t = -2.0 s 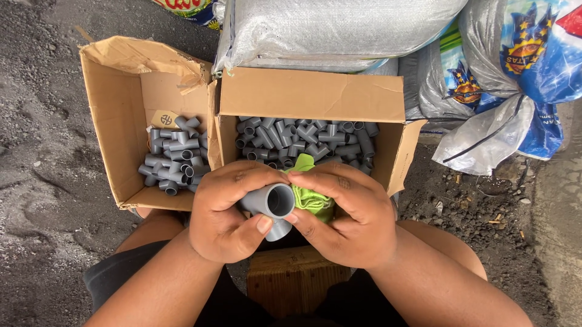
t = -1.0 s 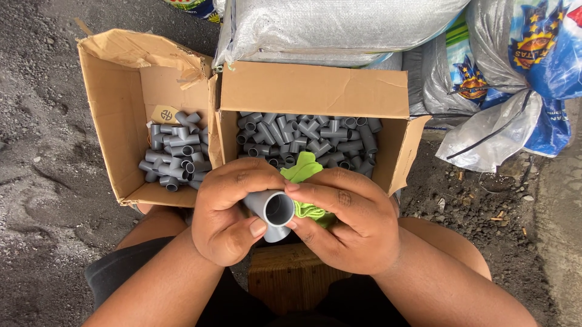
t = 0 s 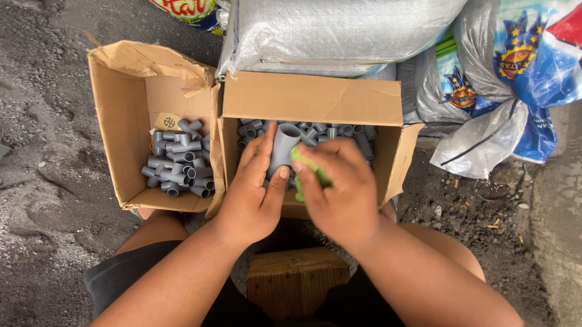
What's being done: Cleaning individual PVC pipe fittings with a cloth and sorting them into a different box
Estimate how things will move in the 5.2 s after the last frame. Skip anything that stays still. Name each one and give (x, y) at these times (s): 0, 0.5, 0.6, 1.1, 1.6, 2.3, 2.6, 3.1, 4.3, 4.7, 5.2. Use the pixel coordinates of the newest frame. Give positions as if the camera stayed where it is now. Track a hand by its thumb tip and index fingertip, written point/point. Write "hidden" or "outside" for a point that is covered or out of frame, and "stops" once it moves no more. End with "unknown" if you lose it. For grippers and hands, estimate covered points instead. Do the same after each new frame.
lime green cloth: (307, 171) (294, 171) (299, 174) (267, 181) (302, 184) (296, 187) (299, 192) (303, 184) (288, 181) (292, 176) (346, 173)
gray PVC tee fitting: (283, 153) (281, 157) (284, 162) (283, 167) (280, 176) (279, 163) (278, 168) (276, 170) (178, 142) (198, 157) (193, 165)
left hand: (282, 169)/(271, 126) (285, 183)/(268, 135) (288, 188)/(273, 142) (282, 193)/(256, 153) (284, 190)/(268, 166) (266, 180)/(269, 189) (268, 183)/(274, 195) (268, 179)/(271, 197) (184, 152)/(174, 160) (200, 164)/(191, 171) (200, 162)/(190, 159)
right hand: (299, 165)/(301, 146) (290, 166)/(282, 155) (296, 152)/(293, 141) (273, 189)/(261, 183) (304, 166)/(293, 153) (287, 188)/(279, 177) (285, 192)/(281, 184) (303, 174)/(295, 163) (287, 155)/(283, 150) (303, 148)/(302, 142) (373, 125)/(373, 118)

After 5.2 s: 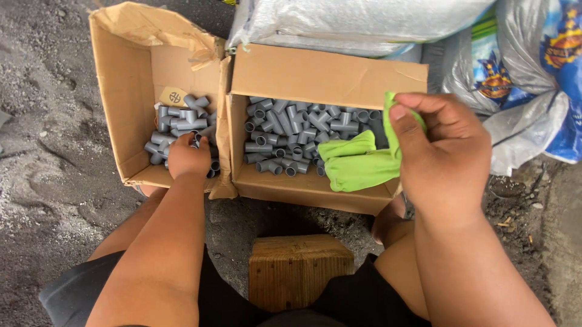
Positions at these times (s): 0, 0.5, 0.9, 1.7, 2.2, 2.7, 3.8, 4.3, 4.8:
lime green cloth: (362, 159) (426, 170) (419, 175) (414, 175) (388, 197) (367, 193) (326, 134) (299, 128) (324, 134)
gray PVC tee fitting: hidden hidden hidden (303, 145) (347, 161) (322, 145) (302, 113) (303, 110) (300, 106)
left hand: (204, 138)/(193, 135) (292, 176)/(292, 164) (282, 174)/(296, 158) (294, 143)/(303, 137) (338, 153)/(343, 149) (300, 163)/(314, 135) (323, 141)/(297, 105) (286, 111)/(296, 101) (282, 112)/(291, 96)
right hand: (398, 106)/(399, 98) (473, 116)/(475, 107) (455, 127)/(456, 120) (442, 131)/(440, 121) (386, 152)/(376, 125) (364, 141)/(355, 137) (328, 97)/(335, 101) (304, 138)/(293, 125) (336, 108)/(334, 93)

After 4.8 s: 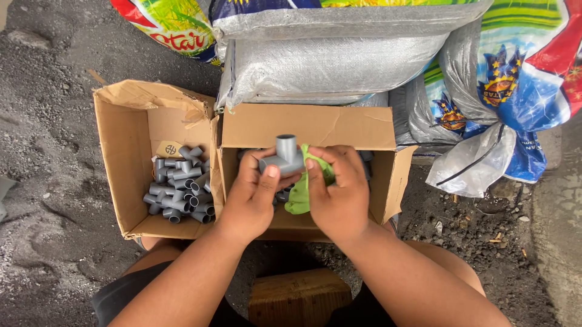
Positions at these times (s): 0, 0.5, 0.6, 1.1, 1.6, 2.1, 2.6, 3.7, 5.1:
lime green cloth: (306, 184) (303, 183) (305, 191) (313, 200) (287, 204) (291, 191) (296, 203) (288, 200) (278, 203)
gray PVC tee fitting: (285, 159) (294, 160) (290, 164) (299, 181) (275, 172) (278, 182) (281, 184) (273, 178) (260, 181)
left hand: (270, 167)/(277, 150) (283, 167)/(286, 157) (286, 169)/(287, 158) (299, 186)/(298, 180) (279, 172)/(282, 172) (283, 180)/(283, 174) (291, 191)/(285, 167) (278, 193)/(267, 173) (271, 189)/(258, 162)
right hand: (314, 161)/(311, 149) (296, 183)/(290, 169) (309, 170)/(304, 156) (315, 174)/(316, 158) (293, 196)/(287, 180) (297, 187)/(290, 163) (304, 187)/(297, 160) (295, 178)/(289, 158) (282, 196)/(278, 173)

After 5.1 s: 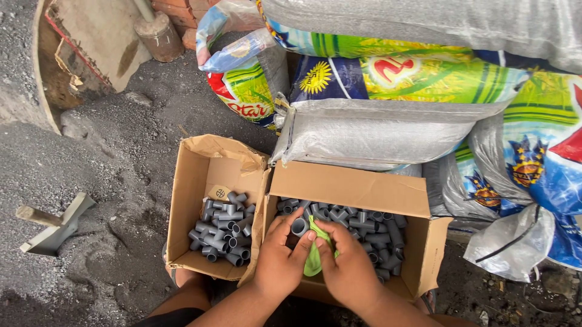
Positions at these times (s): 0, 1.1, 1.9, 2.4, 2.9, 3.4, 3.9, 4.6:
lime green cloth: (315, 248) (325, 259) (341, 243) (335, 257) (318, 246) (311, 250) (325, 255) (331, 256)
gray PVC tee fitting: (301, 224) (313, 242) (331, 226) (328, 238) (306, 229) (305, 224) (318, 226) (320, 224)
left hand: (310, 233)/(302, 208) (317, 247)/(300, 245) (323, 220)/(323, 231) (317, 237)/(328, 237) (308, 239)/(314, 234) (305, 232)/(315, 231) (321, 241)/(322, 230) (324, 240)/(322, 241)
right hand: (319, 241)/(317, 220) (335, 243)/(333, 229) (346, 239)/(349, 227) (339, 242)/(339, 239) (322, 235)/(322, 231) (314, 245)/(313, 239) (333, 244)/(331, 241) (337, 246)/(332, 237)

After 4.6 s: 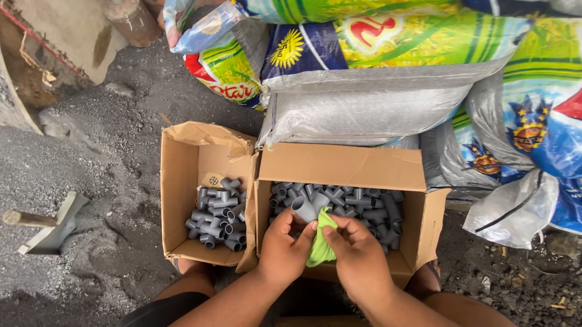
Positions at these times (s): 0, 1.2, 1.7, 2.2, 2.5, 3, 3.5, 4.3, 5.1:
lime green cloth: (322, 239) (315, 242) (322, 232) (316, 226) (323, 224) (317, 244) (317, 229) (328, 241) (336, 242)
gray PVC tee fitting: (309, 207) (302, 239) (312, 209) (313, 194) (302, 215) (288, 248) (279, 215) (300, 248) (319, 233)
left hand: (314, 223)/(312, 224) (302, 227)/(310, 220) (308, 215)/(319, 207) (302, 221)/(311, 192) (316, 224)/(313, 193) (308, 245)/(301, 228) (304, 231)/(298, 218) (319, 249)/(320, 228) (325, 233)/(320, 200)
right hand: (327, 229)/(322, 220) (318, 233)/(318, 229) (327, 224)/(328, 217) (316, 231)/(312, 216) (325, 221)/(322, 204) (317, 243)/(311, 224) (321, 217)/(323, 205) (335, 229)/(333, 219) (339, 237)/(335, 225)

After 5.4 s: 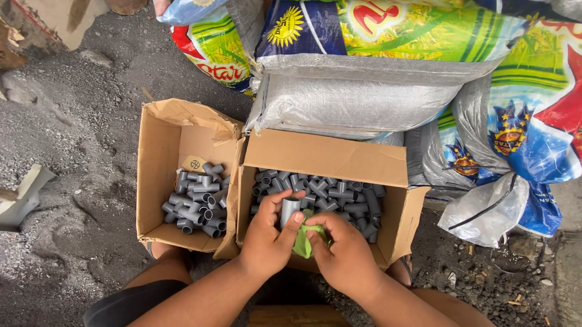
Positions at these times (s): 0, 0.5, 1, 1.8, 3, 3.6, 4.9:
lime green cloth: (307, 236) (285, 234) (281, 223) (325, 219) (382, 227) (378, 225) (298, 228)
gray PVC tee fitting: (291, 212) (264, 211) (235, 201) (196, 209) (212, 207) stops
left hand: (299, 215)/(292, 194) (262, 205)/(261, 191) (230, 194)/(225, 189) (204, 206)/(193, 207) (323, 218)/(319, 191) (295, 198)/(290, 192) (289, 199)/(289, 186)
right hand: (312, 232)/(307, 225) (275, 242)/(271, 237) (289, 218)/(278, 208) (350, 202)/(347, 192) (415, 227)/(415, 217) (408, 229)/(407, 218) (315, 209)/(308, 190)

